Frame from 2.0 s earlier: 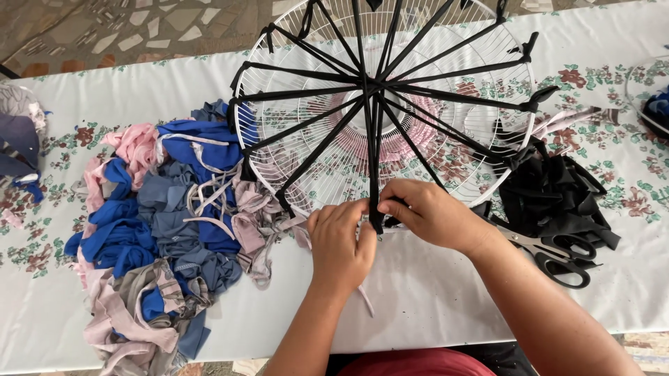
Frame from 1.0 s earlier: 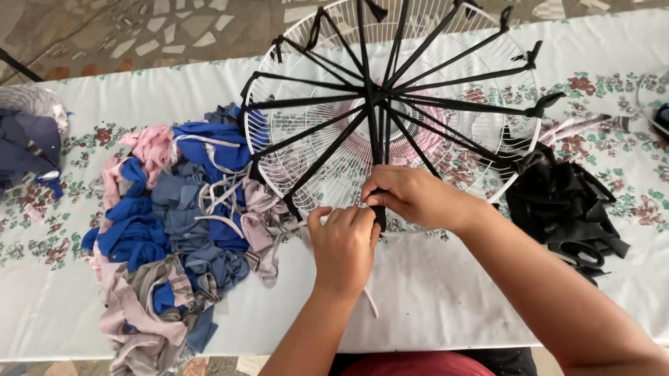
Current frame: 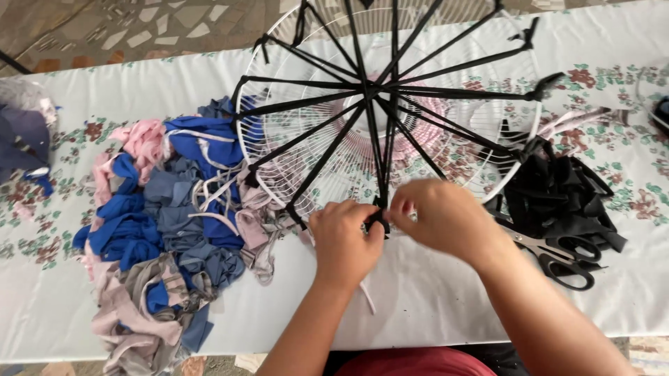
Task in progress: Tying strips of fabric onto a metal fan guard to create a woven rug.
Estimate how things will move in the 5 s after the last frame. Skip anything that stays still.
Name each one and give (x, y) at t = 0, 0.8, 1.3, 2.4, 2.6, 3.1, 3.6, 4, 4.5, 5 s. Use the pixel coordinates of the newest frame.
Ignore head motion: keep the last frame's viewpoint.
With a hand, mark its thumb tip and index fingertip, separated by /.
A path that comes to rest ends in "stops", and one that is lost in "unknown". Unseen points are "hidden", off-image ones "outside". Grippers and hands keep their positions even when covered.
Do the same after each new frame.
left hand: (377, 226)/(375, 213) (383, 229)/(382, 223) (393, 229)/(388, 231) (396, 223)/(389, 223) (394, 222)/(389, 224) (397, 221)/(392, 223) (396, 223)/(389, 220) (395, 224)/(387, 222) (397, 183)/(386, 198) (393, 164)/(388, 179)
right hand: (397, 215)/(401, 212) (396, 220)/(406, 224) (403, 223)/(403, 219) (402, 214)/(416, 225) (401, 232)/(408, 227) (406, 240)/(405, 195) (414, 233)/(412, 231) (406, 241)/(412, 209) (403, 225)/(413, 224) (396, 232)/(406, 232)

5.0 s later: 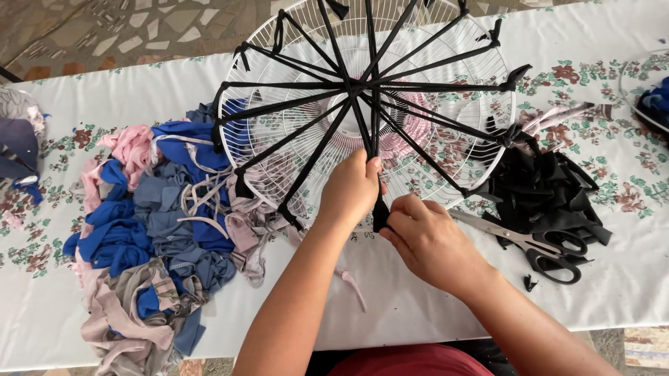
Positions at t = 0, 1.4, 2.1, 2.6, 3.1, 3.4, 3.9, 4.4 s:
white wire fan guard with black spokes: (366, 99) (371, 112) (369, 109) (367, 108) (372, 108) (367, 110) stops
black fabric strip: (376, 172) (382, 187) (381, 183) (383, 181) (378, 184) (380, 181) stops
left hand: (381, 163)/(377, 179) (383, 185)/(370, 209) (376, 212)/(373, 217) (375, 123)/(366, 133) (365, 166)/(353, 190) (371, 204)/(371, 193) (422, 245)/(389, 227) (396, 241)/(396, 231)
right hand: (385, 231)/(396, 231) (384, 254)/(398, 203) (389, 243)/(384, 212) (379, 245)/(380, 221) (382, 245)/(374, 219) (387, 243)/(386, 212) (406, 162)/(400, 149) (370, 145)/(374, 134)

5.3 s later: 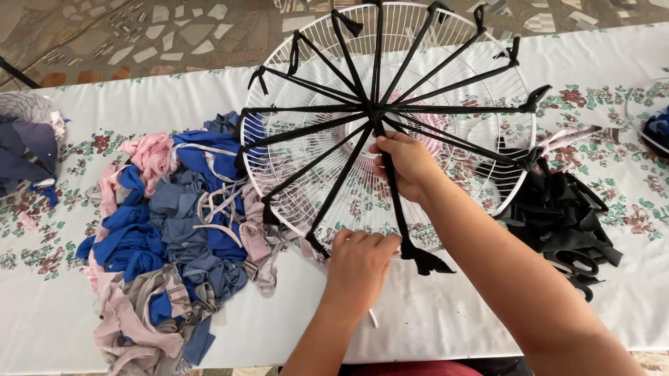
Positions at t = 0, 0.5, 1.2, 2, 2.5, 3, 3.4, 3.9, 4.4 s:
black fabric strip: (394, 195) (397, 195) (448, 165) stops
black fabric strip: (336, 189) (336, 189) (336, 189) (336, 189) (391, 180) stops
left hand: (388, 256)/(394, 244) (356, 258)/(370, 238) (389, 238)/(386, 231) (402, 242)/(392, 225) (394, 242)/(387, 239) (391, 245)/(395, 242) (391, 239)/(395, 237) (403, 245)/(396, 247) (400, 243)/(399, 238)
right hand: (383, 139)/(373, 137) (400, 186)/(388, 152) (456, 220)/(446, 217) (436, 253)/(416, 239) (406, 242)/(404, 235) (414, 235)/(413, 229) (412, 233)/(397, 229) (417, 244)/(424, 246) (440, 214)/(434, 208)

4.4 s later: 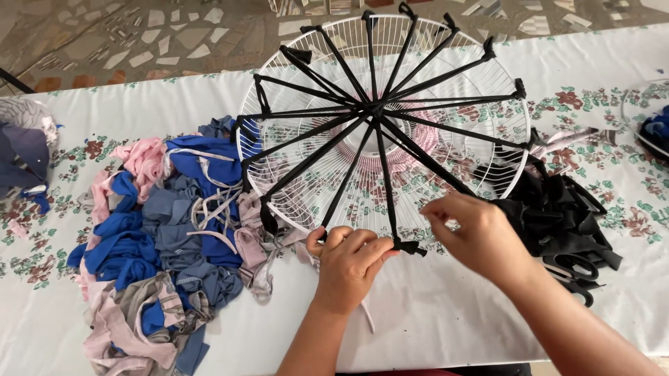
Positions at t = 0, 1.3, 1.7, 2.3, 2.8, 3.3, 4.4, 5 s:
right hand: (433, 219)/(427, 213) (402, 238)/(400, 237) (405, 238)/(415, 244) (409, 239)/(416, 237) (404, 239)/(407, 242) (410, 230)/(407, 231) (400, 242)/(402, 243) (385, 223)/(394, 229)

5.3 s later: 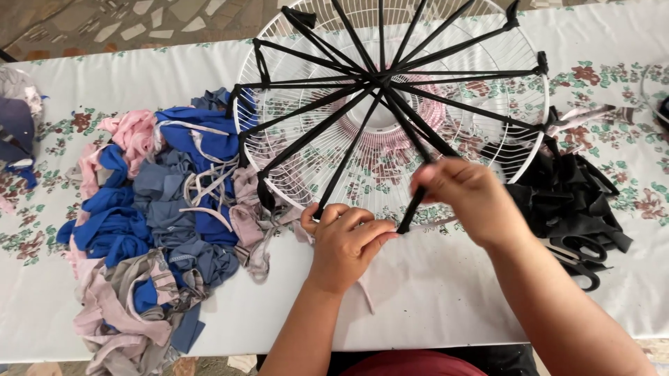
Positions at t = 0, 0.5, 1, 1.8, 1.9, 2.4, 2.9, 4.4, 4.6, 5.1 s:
white wire fan guard with black spokes: (391, 95) (397, 99) (398, 101) (398, 99) (397, 99) (396, 100) (401, 101) (406, 105) (409, 101) (404, 102)
black fabric strip: (428, 167) (424, 189) (408, 190) (409, 188) stops
left hand: (394, 232)/(397, 228) (410, 232)/(414, 225) (403, 243)/(411, 234) (420, 235)/(413, 230) (419, 235)/(414, 230) (414, 237)/(415, 229) (418, 233)/(417, 231) (409, 246)/(414, 238) (417, 251)/(419, 236) (417, 246)/(418, 241)
right hand: (421, 172)/(415, 185) (443, 238)/(428, 245) (418, 251)/(417, 257) (416, 248)/(415, 261) (415, 251)/(412, 259) (417, 259)/(424, 266) (417, 253)/(420, 248) (416, 263)/(422, 264) (418, 258)/(422, 261) (419, 259)/(421, 258)

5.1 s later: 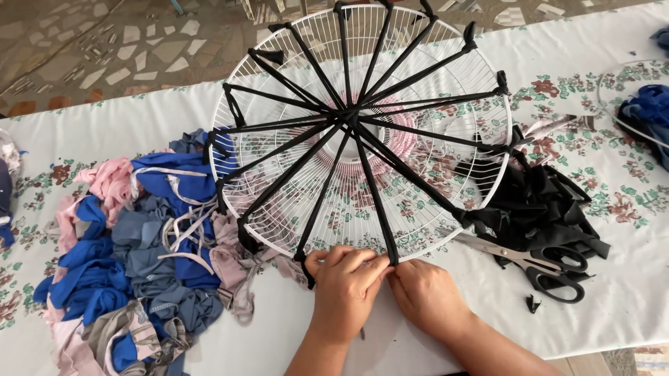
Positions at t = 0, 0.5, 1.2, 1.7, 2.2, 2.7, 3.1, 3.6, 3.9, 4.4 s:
black fabric strip: (378, 205) (380, 208) (364, 207) (369, 204) (364, 201) (362, 202) (360, 202) (356, 202) (361, 198) (364, 198)
left hand: (387, 269)/(387, 263) (380, 266)/(388, 257) (378, 269)/(375, 262) (369, 264)/(375, 259) (367, 267)/(365, 253) (373, 251)/(364, 251) (373, 250)/(363, 246) (364, 251)/(358, 235) (368, 254)/(367, 251) (366, 252)/(366, 252)
right hand: (396, 279)/(398, 278) (394, 295)/(398, 282) (401, 257)/(392, 267) (389, 252)/(390, 249) (384, 247)/(373, 246) (386, 240)/(376, 235) (390, 243)/(377, 242) (386, 240)/(376, 238) (374, 238)/(365, 238) (370, 239)/(363, 233)

